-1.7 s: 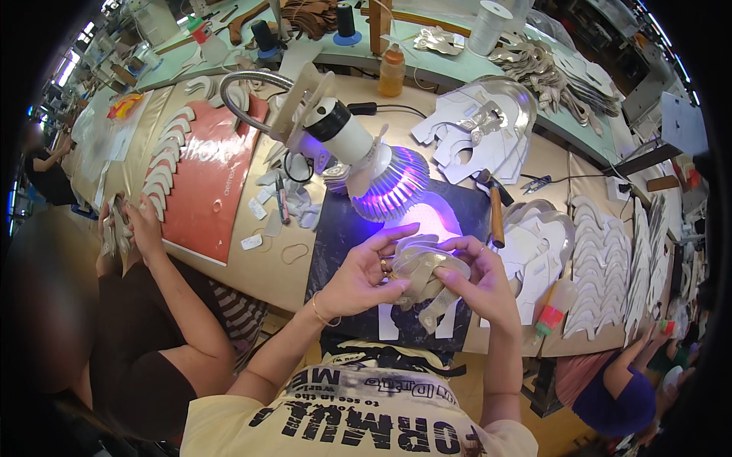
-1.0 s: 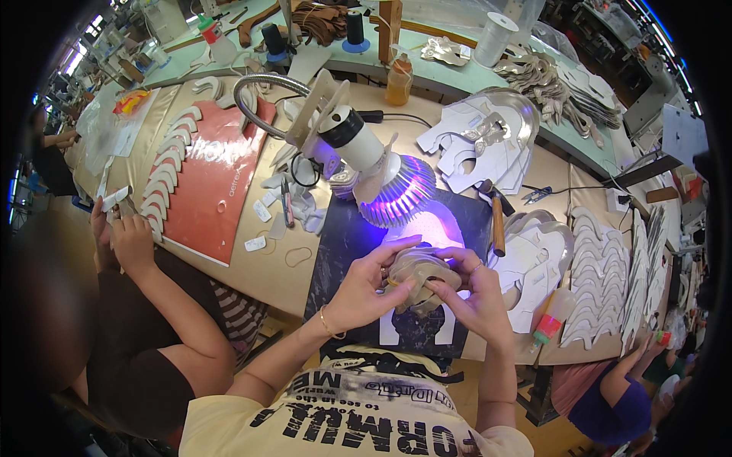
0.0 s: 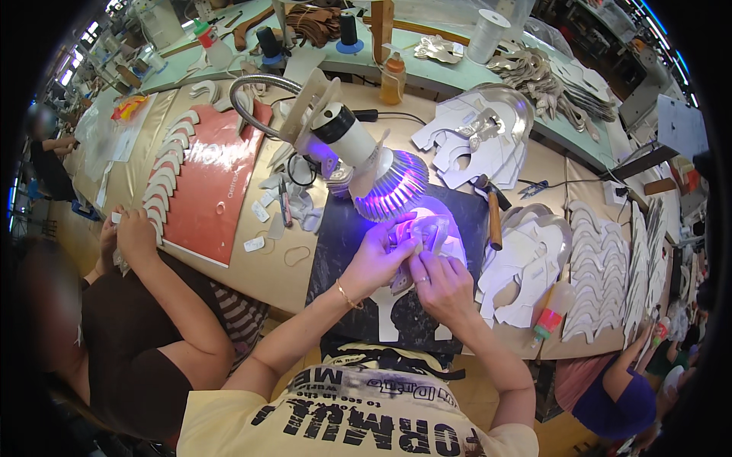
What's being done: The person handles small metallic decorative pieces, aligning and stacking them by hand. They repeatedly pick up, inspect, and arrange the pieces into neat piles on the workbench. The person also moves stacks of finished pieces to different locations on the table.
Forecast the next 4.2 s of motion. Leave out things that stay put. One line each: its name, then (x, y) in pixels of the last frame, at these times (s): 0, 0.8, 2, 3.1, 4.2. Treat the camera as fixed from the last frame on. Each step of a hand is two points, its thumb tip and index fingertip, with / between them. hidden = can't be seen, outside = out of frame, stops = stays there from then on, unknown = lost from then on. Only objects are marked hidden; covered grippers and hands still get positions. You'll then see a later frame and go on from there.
small stack of metallic gold pieces: (414, 243) (382, 248) (389, 288) (404, 294) (418, 278)
left hand: (416, 237)/(417, 217) (391, 225)/(397, 211) (396, 305)/(402, 273) (397, 304)/(381, 299) (407, 286)/(411, 270)
right hand: (418, 275)/(414, 254) (439, 301)/(434, 294) (410, 290)/(410, 277) (423, 304)/(418, 275) (430, 291)/(434, 277)

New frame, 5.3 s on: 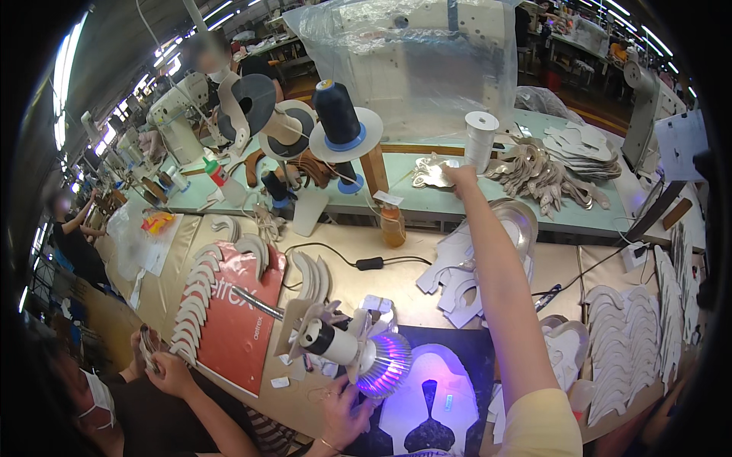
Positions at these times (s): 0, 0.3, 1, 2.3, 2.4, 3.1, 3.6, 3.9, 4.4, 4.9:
banded bundle of metallic gold pieces with white label: (433, 173) (434, 171) (481, 414) (425, 413) (424, 409) (400, 424) (400, 416) stops
left hand: (371, 400)/(364, 385) (384, 406)/(384, 395) (452, 433)/(435, 379) (402, 412)/(422, 399) (399, 405)/(424, 397) (378, 417)/(412, 406) (383, 402)/(411, 408) (385, 403)/(415, 399) (396, 415)/(420, 392) (388, 412)/(416, 390)
right hand: (441, 169)/(458, 174) (434, 161)/(442, 164) (484, 389)/(467, 361) (457, 416)/(471, 397) (456, 427)/(468, 409) outside/(420, 434) (422, 409)/(430, 407) (424, 413)/(425, 409) (404, 428)/(426, 404) (409, 426)/(421, 404)

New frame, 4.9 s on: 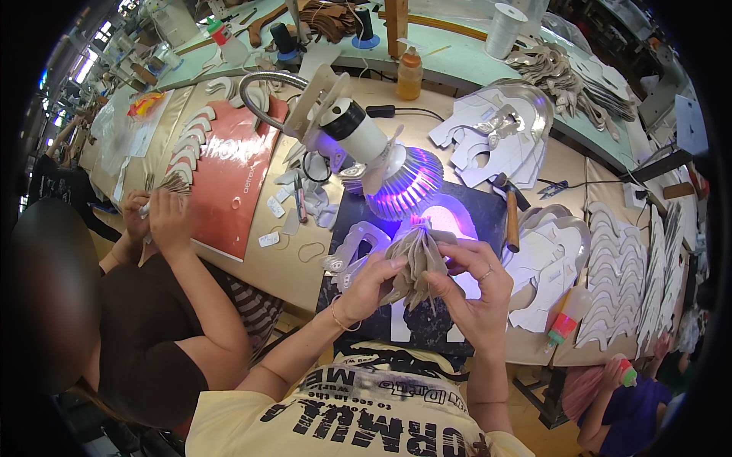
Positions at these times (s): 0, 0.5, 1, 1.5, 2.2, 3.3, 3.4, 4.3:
left hand: (400, 259)/(428, 241) (399, 264)/(428, 256) (410, 274)/(432, 266) (399, 257)/(424, 263) (391, 257)/(420, 245) (384, 262)/(415, 272) (384, 264)/(415, 274) (384, 268)/(421, 263)
right hand: (426, 276)/(443, 245) (433, 273)/(445, 248) (417, 287)/(447, 247) (440, 274)/(442, 251) (412, 296)/(432, 258) (436, 284)/(437, 266) (438, 284)/(438, 266) (425, 289)/(431, 275)

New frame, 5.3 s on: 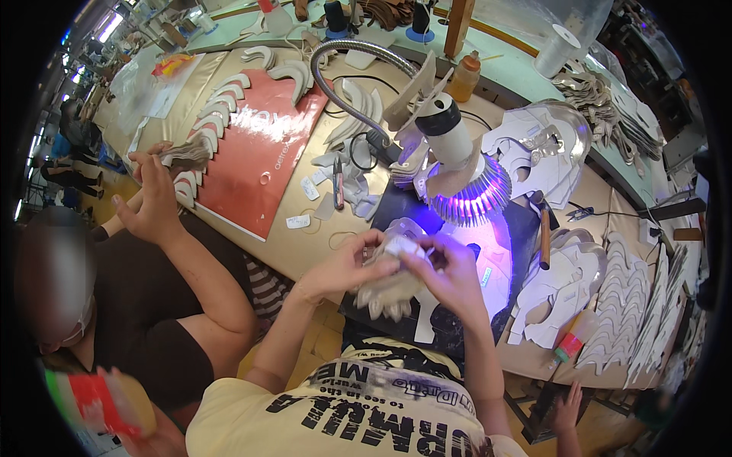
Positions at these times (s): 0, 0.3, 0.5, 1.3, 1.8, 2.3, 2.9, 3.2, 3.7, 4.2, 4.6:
small stack of metallic gold pieces: hidden hidden hidden (412, 270) (419, 273) (427, 271) (450, 270) hidden hidden hidden hidden
banded bundle of metallic gold pieces with white label: (391, 270) (397, 255) (396, 254) (391, 281) (407, 280) (412, 278) (451, 262) (536, 213) (497, 58) (498, 65) (498, 65)
left hand: (397, 268)/(396, 248) (397, 245)/(383, 228) (392, 248)/(376, 216) (378, 285)/(384, 248) (384, 275)/(393, 240) (404, 280)/(406, 241) (448, 279)/(445, 246) (467, 265)/(462, 225) (421, 276)/(425, 261) (417, 285)/(421, 273) (420, 279)/(425, 266)
right hand: (409, 257)/(417, 246) (410, 245)/(428, 215) (408, 252)/(424, 213) (438, 291)/(452, 261) (441, 292)/(449, 276) (433, 309)/(453, 290) (454, 285)/(472, 255) (535, 216)/(543, 196) (501, 53)/(503, 62) (572, 77)/(578, 85) (584, 81)/(590, 84)

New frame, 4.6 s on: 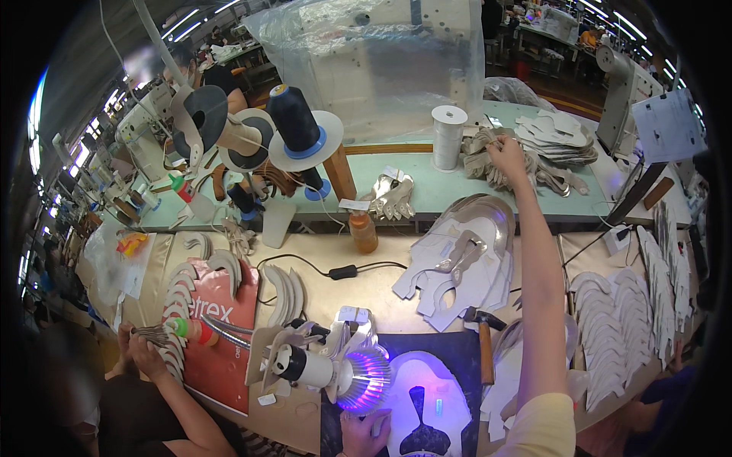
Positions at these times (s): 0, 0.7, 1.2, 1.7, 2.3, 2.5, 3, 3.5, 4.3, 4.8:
thick banded bundle of metallic gold pieces: (487, 158) (481, 393) (446, 428) (408, 419) (408, 413) (412, 415) (416, 420) (418, 424) (442, 434) (442, 428)
left hand: (386, 419)/(385, 409) (407, 452)/(404, 448) (431, 427)/(433, 396) (393, 408)/(407, 390) (383, 403)/(404, 390) (386, 406)/(410, 392) (391, 416)/(414, 404) (391, 416)/(416, 405) (420, 432)/(437, 419) (438, 445)/(441, 419)
right hand: (488, 145)/(496, 142) (499, 359)/(481, 354) (442, 401)/(434, 378) (424, 413)/(438, 400) (422, 408)/(430, 384) (429, 413)/(438, 388) (436, 422)/(446, 399) (438, 420)/(447, 394) (447, 429)/(457, 393) (445, 427)/(456, 395)

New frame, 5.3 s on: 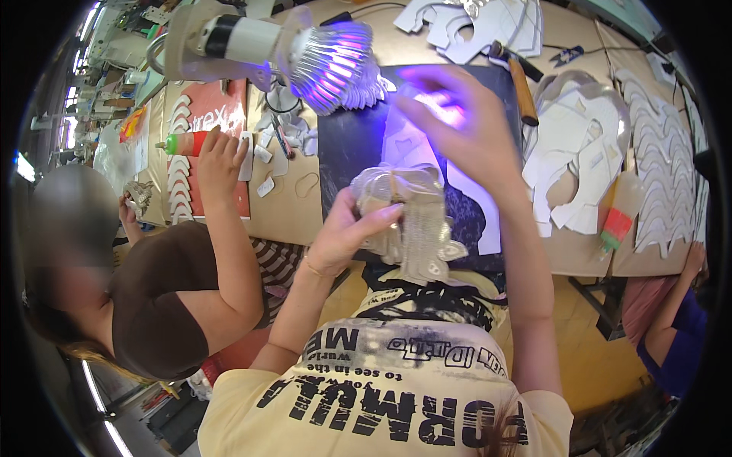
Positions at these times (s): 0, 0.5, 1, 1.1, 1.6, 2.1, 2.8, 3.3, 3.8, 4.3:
thick banded bundle of metallic gold pieces: (406, 217) (389, 227) (401, 214) (398, 210) (417, 195) (436, 215) (432, 209) (394, 220) (404, 223) (402, 225)
left hand: (396, 210)/(401, 186) (373, 226)/(377, 192) (389, 214)/(392, 191) (388, 213)/(392, 190) (383, 183)/(390, 176) (414, 200)/(432, 182) (399, 193)/(416, 173) (381, 180)/(399, 177) (386, 180)/(408, 179) (384, 179)/(402, 182)
right hand: (396, 122)/(407, 84) (351, 102)/(357, 91) (368, 109)/(364, 99) (370, 108)/(365, 101) (372, 121)/(365, 103) (449, 101)/(443, 88) unknown

